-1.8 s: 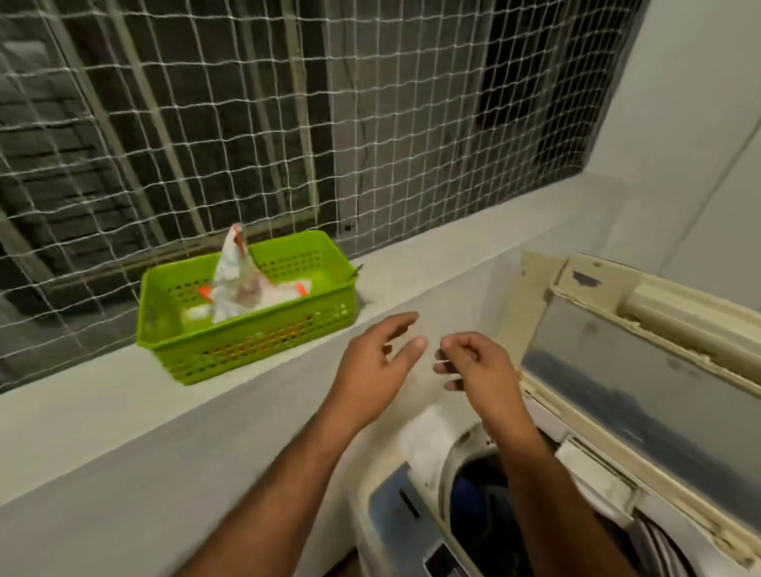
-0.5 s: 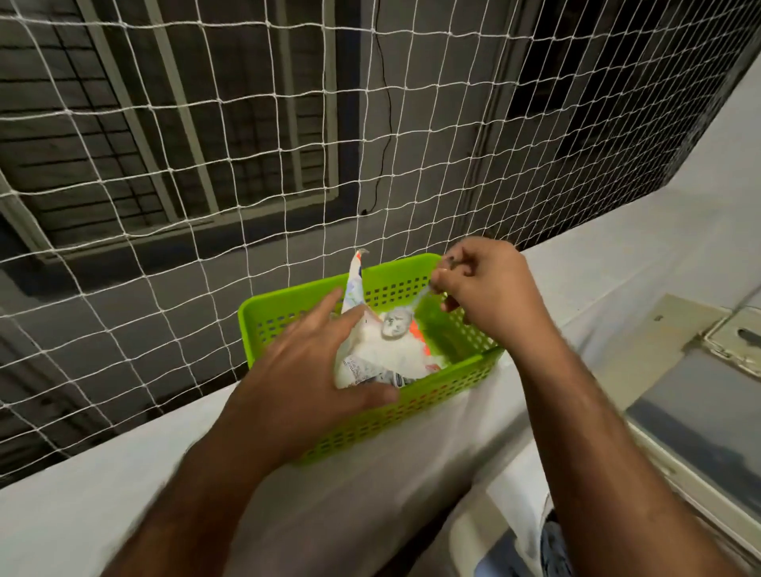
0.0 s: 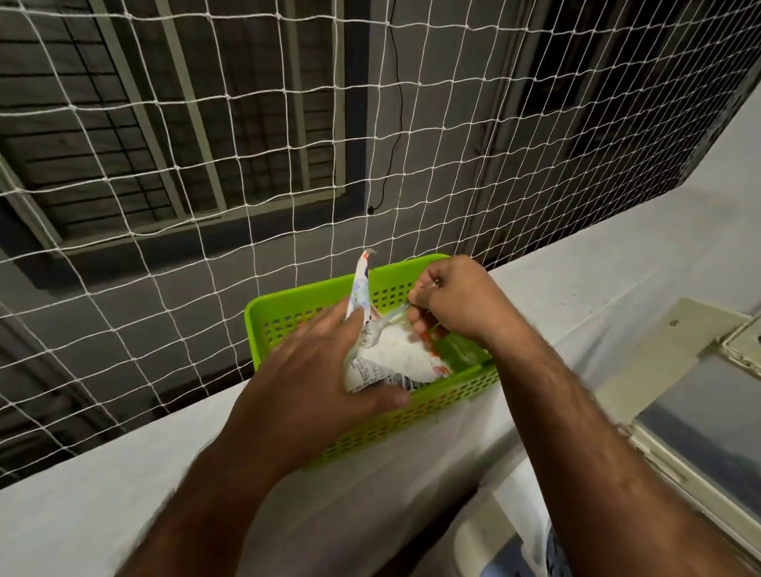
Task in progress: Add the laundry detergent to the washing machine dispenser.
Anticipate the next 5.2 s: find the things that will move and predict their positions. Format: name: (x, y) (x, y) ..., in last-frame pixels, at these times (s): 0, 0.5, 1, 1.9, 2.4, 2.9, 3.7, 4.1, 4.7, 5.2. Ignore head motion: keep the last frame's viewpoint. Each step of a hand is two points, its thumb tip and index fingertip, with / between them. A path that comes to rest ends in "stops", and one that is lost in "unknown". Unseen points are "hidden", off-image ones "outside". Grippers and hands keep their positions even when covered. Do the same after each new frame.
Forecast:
metal spoon: (395, 315) (393, 338) (438, 315) outside outside outside (710, 373) (514, 294) (433, 329) (404, 344)
left hand: (411, 405)/(374, 289) (415, 405)/(382, 298) (414, 409)/(376, 284) outside/(703, 416) outside/(720, 545) outside/(715, 549) (729, 481)/(678, 368) (479, 388)/(438, 270) (417, 405)/(395, 286) (420, 406)/(395, 285)
right hand: (418, 294)/(417, 303) (404, 319)/(406, 327) (475, 286)/(473, 293) outside outside outside outside/(756, 386) (566, 269)/(568, 274) (442, 276)/(450, 300) (406, 306)/(409, 326)

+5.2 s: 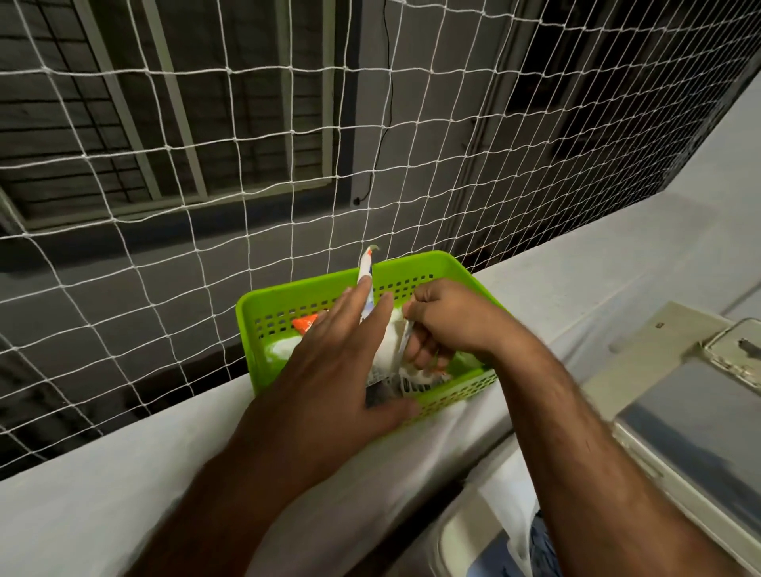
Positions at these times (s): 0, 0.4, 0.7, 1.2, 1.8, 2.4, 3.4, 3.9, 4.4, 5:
metal spoon: (403, 344) (434, 309) (513, 300) outside outside outside (430, 324) (392, 340) (411, 318) (592, 312)
left hand: (427, 413)/(401, 284) (432, 416)/(400, 274) (513, 410)/(467, 268) outside/(720, 387) outside/(682, 528) outside/(691, 509) (430, 432)/(393, 281) (418, 408)/(388, 283) (432, 428)/(393, 280) (642, 442)/(577, 285)
right hand: (404, 304)/(408, 325) (468, 260)/(464, 276) (560, 258)/(557, 272) outside outside outside (463, 275)/(462, 296) (399, 298)/(402, 321) (441, 273)/(438, 288) (651, 286)/(642, 299)

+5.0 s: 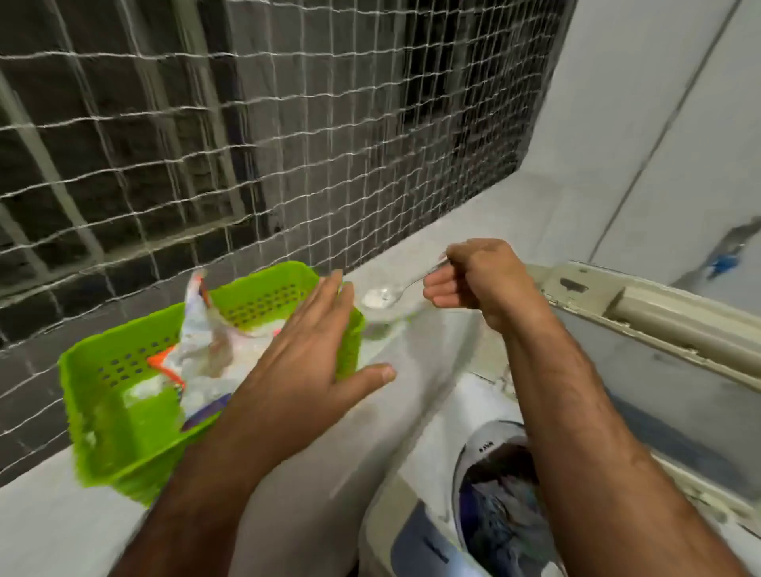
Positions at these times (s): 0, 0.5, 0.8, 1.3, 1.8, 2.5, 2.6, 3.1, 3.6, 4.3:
metal spoon: (409, 283) (628, 382) (644, 446) (607, 459) (616, 434) (414, 282) (370, 275) (255, 332) (243, 352) (301, 299)
left hand: (394, 375)/(356, 264) (581, 425)/(544, 358) (595, 476)/(561, 427) (590, 506)/(559, 448) (581, 470)/(552, 415) (391, 359)/(365, 282) (337, 361)/(312, 274) (254, 402)/(207, 288) (256, 403)/(209, 290) (268, 383)/(226, 272)
right hand: (446, 251)/(438, 263) (677, 377)/(660, 386) (696, 452)/(681, 454) (626, 456)/(615, 463) (662, 439)/(646, 446) (464, 269)/(453, 277) (422, 254)/(410, 260) (270, 282)/(266, 306) (247, 318)/(243, 338) (333, 255)/(324, 268)

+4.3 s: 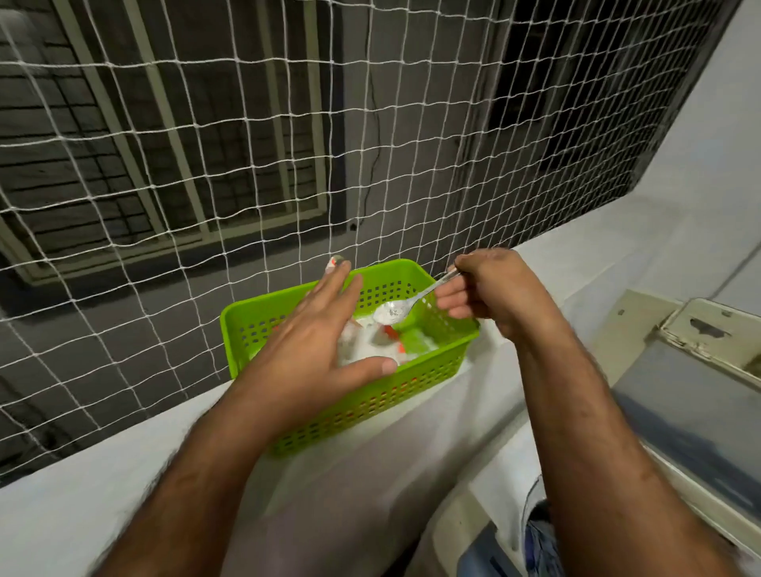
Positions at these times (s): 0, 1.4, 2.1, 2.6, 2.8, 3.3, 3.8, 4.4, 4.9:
metal spoon: (419, 296) outside (727, 550) (732, 542) (745, 545) (711, 479) (552, 307) (432, 335) (433, 341)
left hand: (408, 371)/(371, 261) outside/(691, 506) outside/(662, 505) outside/(658, 510) outside/(657, 503) (691, 503)/(640, 420) (559, 375)/(512, 278) (420, 373)/(396, 286) (422, 369)/(406, 283)
right hand: (456, 259)/(447, 270) outside outside/(758, 566) outside/(746, 542) outside/(760, 549) outside (625, 313)/(618, 310) (461, 304)/(463, 319) (462, 312)/(466, 319)

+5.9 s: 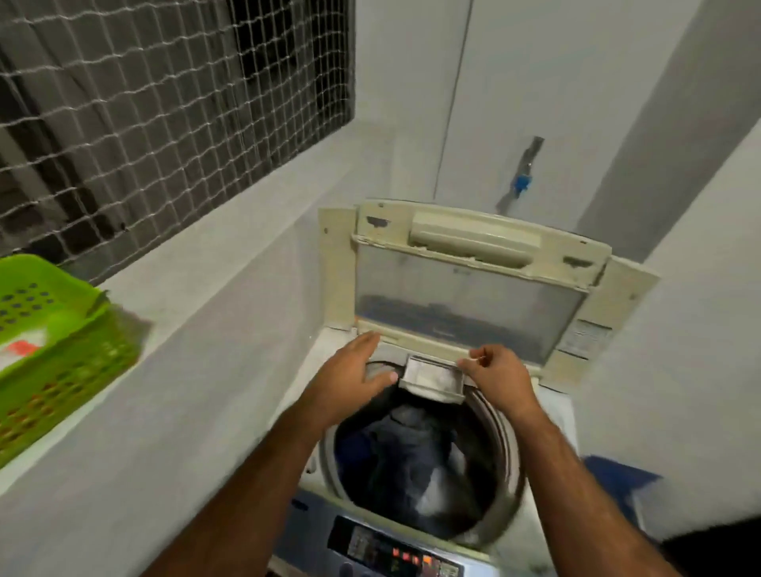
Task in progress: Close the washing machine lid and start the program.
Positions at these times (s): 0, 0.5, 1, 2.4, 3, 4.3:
white detergent dispenser drawer: (433, 379) (433, 379) (433, 379) (436, 361) (436, 358) (434, 368)
left hand: (396, 371)/(376, 329) (425, 390)/(403, 383) (395, 355)/(402, 383) (393, 337)/(421, 359) (401, 324)/(419, 350) (449, 203)/(446, 186)
right hand: (458, 360)/(468, 362) (476, 400)/(476, 408) (458, 392)/(452, 399) (502, 355)/(458, 377) (501, 348)/(457, 371) (512, 207)/(529, 200)

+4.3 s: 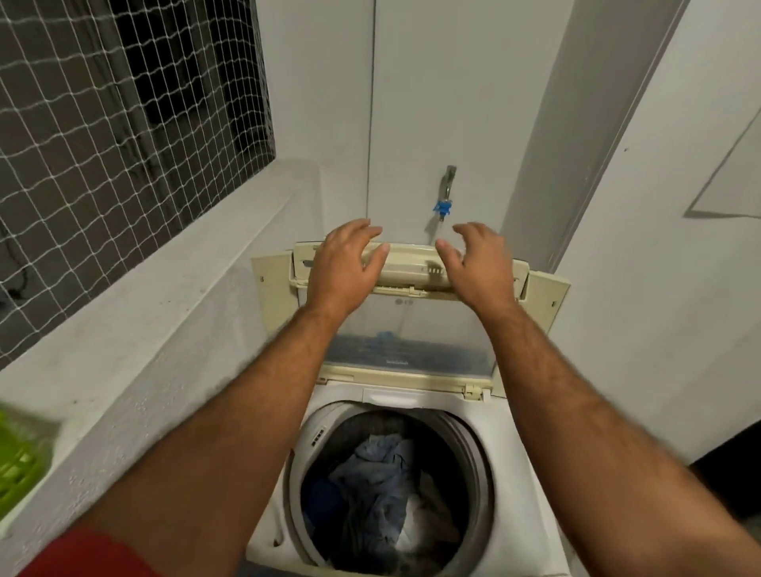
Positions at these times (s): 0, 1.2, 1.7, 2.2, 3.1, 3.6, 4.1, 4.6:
folding washing machine lid: (407, 315) (403, 344) (399, 398) (392, 446) (388, 453) stops
left hand: (382, 243)/(377, 226) (372, 304)/(363, 298) (357, 466)/(368, 437) outside/(343, 567) outside/(353, 541) outside/(349, 547) outside/(333, 566) outside/(332, 567)
right hand: (440, 239)/(453, 230) (441, 309)/(449, 309) (433, 476)/(426, 448) outside outside/(421, 558) outside/(420, 562) outside outside

